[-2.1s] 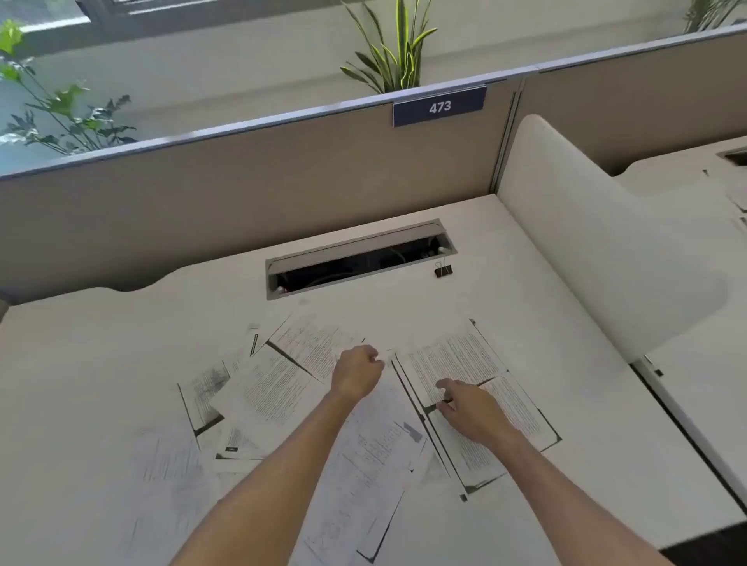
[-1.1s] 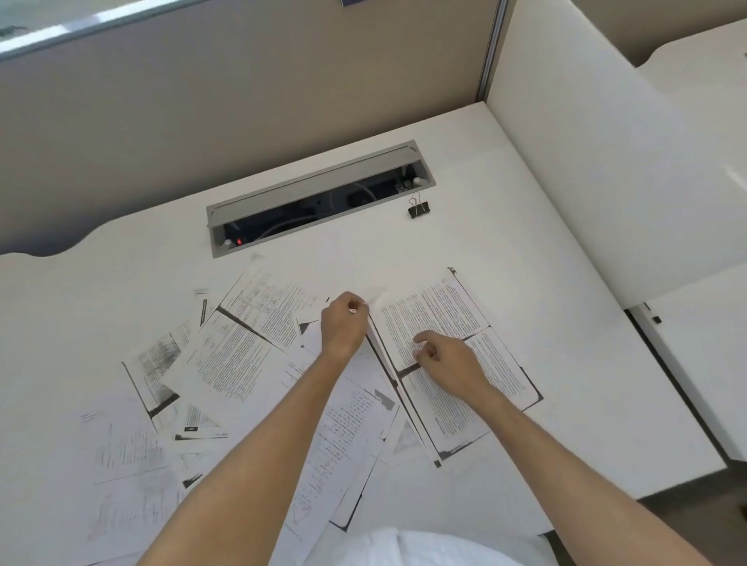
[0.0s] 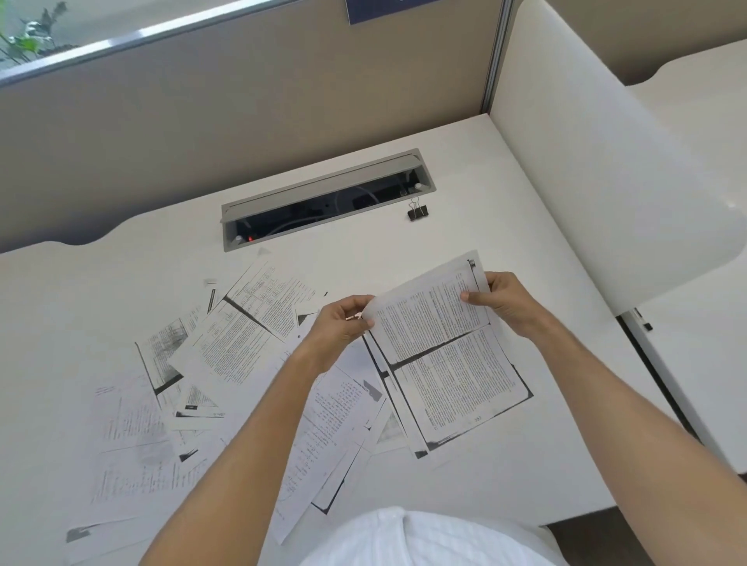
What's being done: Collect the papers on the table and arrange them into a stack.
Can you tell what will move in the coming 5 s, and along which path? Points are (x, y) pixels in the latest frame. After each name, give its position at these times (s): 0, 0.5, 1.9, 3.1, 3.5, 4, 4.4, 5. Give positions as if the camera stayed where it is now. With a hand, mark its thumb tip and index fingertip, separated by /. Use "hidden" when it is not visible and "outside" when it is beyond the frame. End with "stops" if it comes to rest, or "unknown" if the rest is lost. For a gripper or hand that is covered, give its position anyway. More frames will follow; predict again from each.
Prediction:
printed sheet with black border (top of paper stack): (444, 348) (442, 360) (420, 363) (423, 351) (424, 352) (405, 356) (378, 369) (369, 380)
printed sheet with black edge: (396, 397) (375, 359) hidden hidden hidden hidden hidden hidden
handwritten pale lavender sheet: (324, 418) (324, 418) (324, 418) (324, 418) (324, 418) (303, 422) (278, 385) (341, 305)
left hand: (371, 327)/(378, 307) (349, 319)/(342, 304) (376, 325)/(369, 305) (305, 319)/(316, 301) (322, 341)/(309, 312) (310, 334)/(304, 330) (291, 311)/(286, 312) (300, 312)/(306, 312)
right hand: (460, 299)/(455, 291) (468, 315)/(460, 303) (441, 318)/(448, 283) (448, 330)/(443, 313) (446, 331)/(442, 315) (428, 335)/(423, 319) (409, 348)/(398, 332) (400, 356)/(396, 337)

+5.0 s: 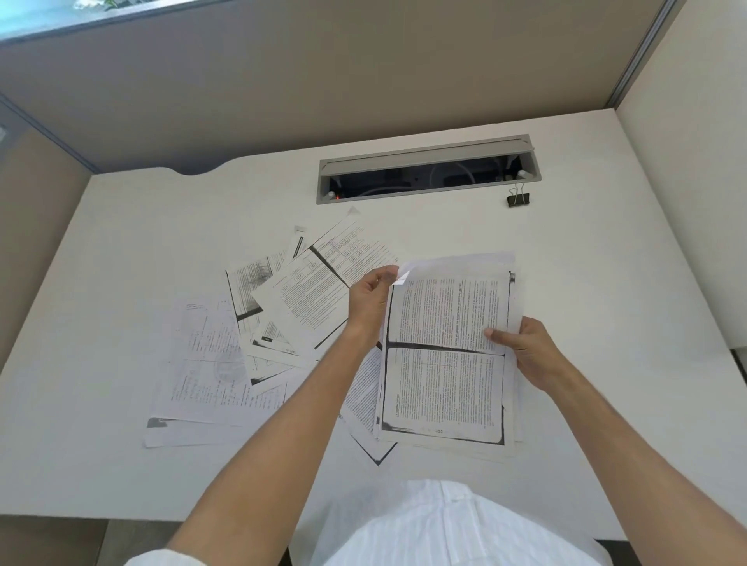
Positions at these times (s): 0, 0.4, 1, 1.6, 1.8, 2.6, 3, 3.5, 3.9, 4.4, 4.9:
printed sheet with black border (top of paper stack): (447, 350) (467, 352) (476, 356) (470, 352) (464, 349) (437, 351) (441, 363) (466, 367) (466, 367) (464, 367) (458, 369)
printed sheet with black border: (364, 403) (364, 403) (364, 403) (381, 340) (371, 343) (340, 399) hidden hidden hidden hidden hidden
left hand: (394, 269)/(400, 271) (384, 288)/(382, 280) (404, 295)/(396, 273) (387, 273)/(387, 281) (376, 273)/(371, 280) (353, 271)/(366, 276) (393, 319)/(395, 308) (377, 303)/(366, 278) (386, 310)/(376, 268) (383, 313)/(378, 294) (365, 293)/(384, 305)
right hand: (483, 334)/(480, 316) (496, 333)/(492, 318) (508, 338)/(504, 322) (503, 336)/(498, 318) (501, 335)/(493, 316) (476, 333)/(471, 301) (477, 343)/(469, 322) (497, 349)/(491, 331) (494, 344)/(489, 328) (491, 343)/(487, 328) (488, 348)/(480, 331)

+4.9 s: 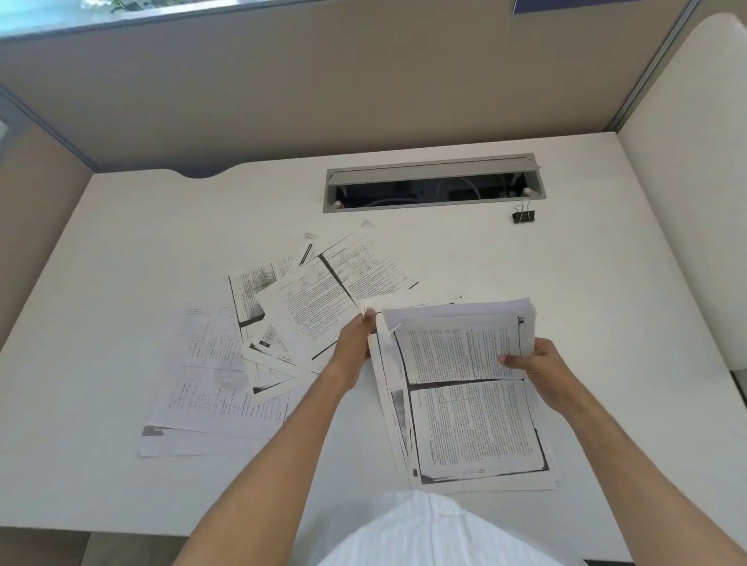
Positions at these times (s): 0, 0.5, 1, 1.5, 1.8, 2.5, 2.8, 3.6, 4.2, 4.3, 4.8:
printed sheet with black border (top of paper stack): (467, 383) (455, 382) (461, 383) (462, 380) (460, 377) (451, 359) (445, 317) (442, 309) (430, 324) (424, 325) (424, 326)
left hand: (376, 303)/(392, 316) (416, 356)/(414, 337) (378, 347)/(389, 316) (388, 354)/(374, 305) (388, 348)/(383, 309) (406, 337)/(410, 319) (394, 289)/(402, 275) (396, 297)/(400, 291) (327, 283)/(318, 273) (328, 283)/(315, 268) (357, 287)/(335, 250)
right hand: (496, 362)/(488, 345) (485, 355)/(482, 329) (503, 357)/(495, 337) (501, 353)/(495, 339) (498, 351)/(493, 334) (492, 332)/(506, 301) (500, 303)/(499, 280) (478, 306)/(476, 300) (465, 323)/(464, 308) (460, 325)/(460, 310) (457, 328)/(457, 317)

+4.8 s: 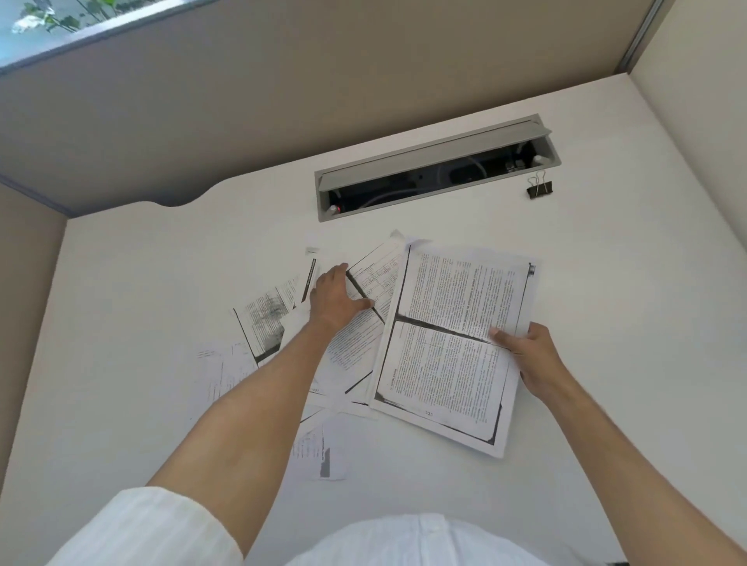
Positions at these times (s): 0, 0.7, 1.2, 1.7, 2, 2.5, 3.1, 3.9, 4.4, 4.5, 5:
printed sheet with black border (top of paper stack): (453, 335) (441, 338) (434, 339) (422, 368) (410, 375) (399, 370) (393, 367) (391, 366) (394, 365) (392, 362) (375, 361)
printed sheet with black dividing line: (366, 317) (360, 317) (345, 344) (331, 454) hidden hidden hidden hidden hidden hidden hidden
printed sheet with black header stripe: (309, 280) (309, 280) (309, 280) (309, 280) (309, 280) (309, 280) (309, 280) (318, 306) (299, 311) (295, 312) (297, 412)
left hand: (374, 302)/(342, 266) (373, 309)/(354, 274) (357, 317)/(343, 302) (367, 349)/(367, 351) (378, 378)/(378, 361) (358, 381)/(359, 359) (288, 325)/(287, 319) (312, 266)/(306, 254) (301, 254)/(302, 259) (297, 266)/(304, 273) (316, 344)/(321, 340)
right hand: (490, 333)/(487, 319) (477, 333)/(473, 319) (470, 337)/(467, 324) (457, 362)/(451, 350) (443, 368)/(441, 349) (436, 377)/(429, 352) (427, 356)/(417, 350) (421, 351)/(413, 350) (424, 351)/(415, 347) (424, 350)/(414, 345) (407, 353)/(399, 344)

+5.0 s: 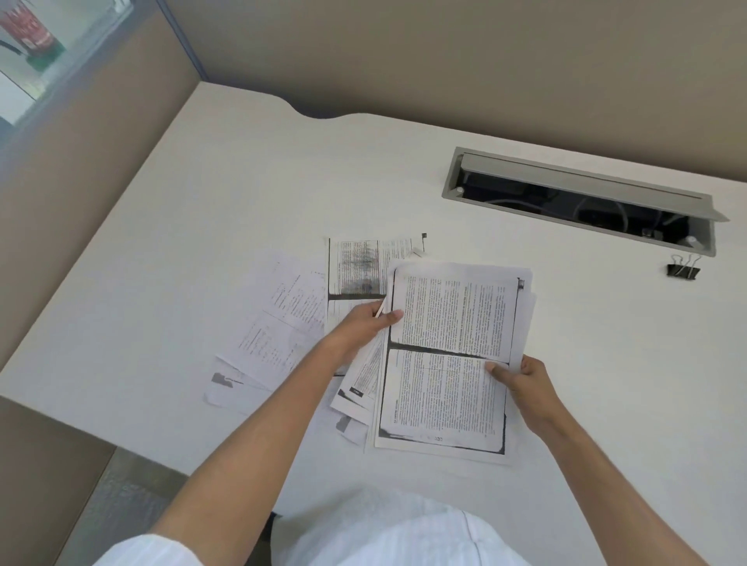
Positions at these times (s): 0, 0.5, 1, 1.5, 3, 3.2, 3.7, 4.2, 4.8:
printed sheet with black border (top of paper stack): (449, 356) (449, 367) (437, 379) (426, 364) (420, 337) (425, 343) (437, 358) (422, 372) (390, 358)
printed sheet with dark smudged table: (358, 286) (358, 286) (358, 286) (358, 286) (339, 406) hidden hidden hidden hidden
left hand: (403, 313)/(402, 310) (406, 360)/(409, 347) (394, 371)/(397, 354) (331, 280)/(322, 263) (378, 317)/(381, 311) (387, 334)/(387, 319) (394, 348)/(399, 327) (364, 352)/(370, 338) (268, 344)/(221, 338)
right hand: (485, 364)/(480, 352) (487, 378)/(496, 347) (481, 393)/(478, 365) (465, 368)/(461, 351) (459, 347)/(457, 326) (465, 351)/(464, 331) (478, 366)/(476, 338) (463, 374)/(460, 356) (426, 344)/(418, 333)

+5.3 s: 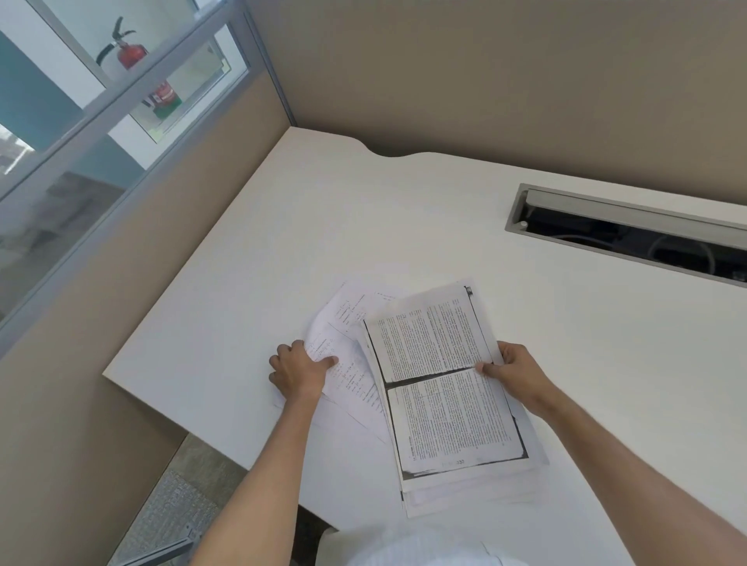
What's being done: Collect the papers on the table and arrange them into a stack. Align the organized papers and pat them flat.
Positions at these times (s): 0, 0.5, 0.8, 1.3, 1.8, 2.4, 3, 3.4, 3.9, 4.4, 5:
printed sheet with black border (top of paper stack): (441, 377) (447, 374) (451, 356) (448, 335) (454, 347) (452, 353) (457, 368) (462, 367) (499, 390) (573, 378) (581, 349)
handwritten pale lavender sheet: (347, 350) (359, 331) (366, 321) (372, 334) hidden hidden hidden hidden hidden hidden hidden
handwritten sheet with grey corner mark: (330, 422) (330, 422) (330, 422) (330, 422) (330, 422) (330, 422) (348, 350) (353, 371) (428, 389) hidden hidden
left hand: (334, 359)/(303, 354) (345, 341)/(342, 323) (356, 333)/(359, 313) (393, 318)/(398, 301) (352, 295)/(336, 276) (353, 298)/(329, 263) (338, 306)/(313, 288) (339, 356)/(343, 356) (428, 360)/(442, 367) (522, 363)/(533, 348) (545, 338)/(551, 302)
right hand: (475, 367)/(468, 356) (487, 364)/(478, 351) (489, 345)/(480, 331) (491, 335)/(483, 319) (489, 347)/(483, 331) (488, 352)/(482, 337) (491, 357)/(484, 342) (502, 368)/(497, 353) (545, 406)/(540, 387) (628, 404)/(661, 377) (640, 369)/(659, 336)

